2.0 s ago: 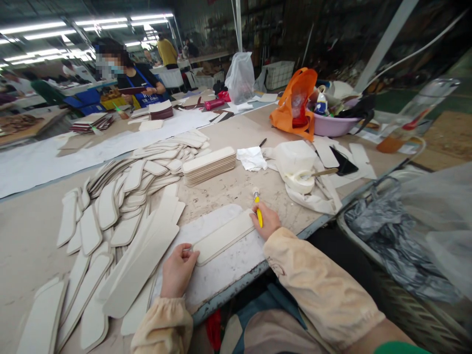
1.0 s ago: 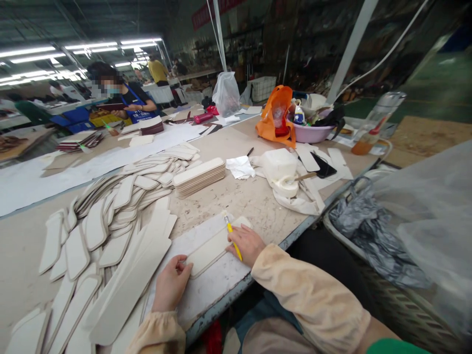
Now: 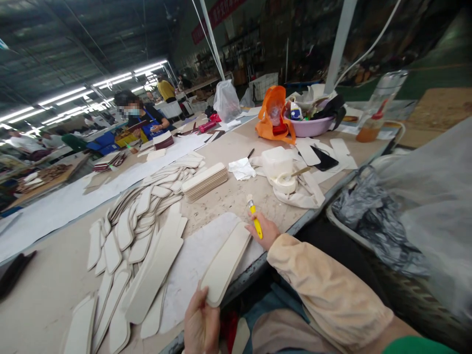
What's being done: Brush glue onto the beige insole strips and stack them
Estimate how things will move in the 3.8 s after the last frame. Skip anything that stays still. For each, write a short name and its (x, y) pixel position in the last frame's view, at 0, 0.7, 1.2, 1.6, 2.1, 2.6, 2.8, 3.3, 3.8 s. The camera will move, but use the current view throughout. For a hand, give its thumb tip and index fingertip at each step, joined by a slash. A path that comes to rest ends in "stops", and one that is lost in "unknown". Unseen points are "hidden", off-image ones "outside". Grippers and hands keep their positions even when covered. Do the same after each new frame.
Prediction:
yellow-handled glue brush: (255, 220) (266, 233) (271, 226) (275, 222) (275, 223) (274, 223) (274, 224) (272, 225) (271, 227)
thin stack of cream insole strips: (225, 264) (263, 267) (266, 272) (272, 265) (273, 268) (273, 270) (273, 270) (278, 279) (265, 272)
left hand: (209, 285)/(206, 266) (268, 271)/(274, 272) (273, 289)/(275, 284) (283, 301)/(287, 296) (282, 302)/(286, 296) (282, 302)/(286, 297) (282, 304)/(287, 298) (279, 302)/(283, 299) (261, 285)/(268, 284)
right hand: (249, 226)/(251, 220) (259, 239)/(262, 234) (258, 233)/(268, 228) (263, 225)/(273, 224) stops

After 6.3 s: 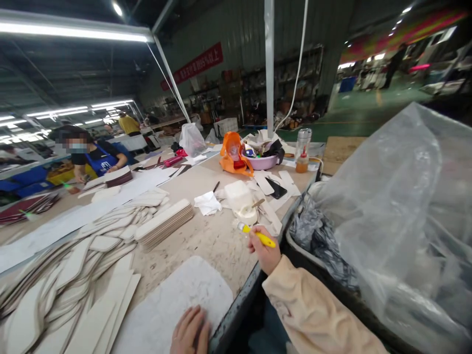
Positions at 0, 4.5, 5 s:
yellow-handled glue brush: (259, 236) (259, 216) (259, 216)
left hand: (206, 327)/(204, 313) (280, 353)/(255, 305) (184, 337)/(191, 322)

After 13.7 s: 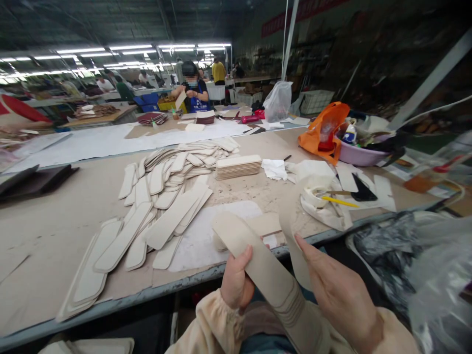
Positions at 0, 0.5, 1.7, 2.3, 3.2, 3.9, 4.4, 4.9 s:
thick bunch of beige insole strips: (267, 272) (263, 263) (258, 271) (237, 213) (235, 190) (247, 201) (243, 203) (248, 202)
left hand: (252, 243)/(258, 238) (260, 254)/(253, 242) (221, 241)/(226, 227) (231, 211)/(228, 199) (240, 194)/(232, 184) (225, 207)/(215, 187) unknown
right hand: (305, 267)/(291, 240) (276, 299)/(262, 278) (295, 287)/(284, 273) (277, 234)/(283, 214) (261, 205)/(259, 183) (263, 203)/(256, 200) (263, 205)/(255, 199) (260, 204)/(254, 202)

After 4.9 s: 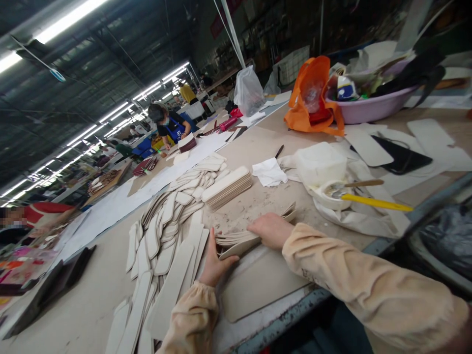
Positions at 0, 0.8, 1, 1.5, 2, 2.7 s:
thick bunch of beige insole strips: (247, 237) (242, 239) (250, 233) (242, 236) (242, 239) (259, 281)
right hand: (262, 236)/(254, 234) (273, 230)/(254, 212) (288, 223)/(272, 200) (275, 229)/(261, 199) (264, 221)/(259, 200) (302, 305)/(268, 245)

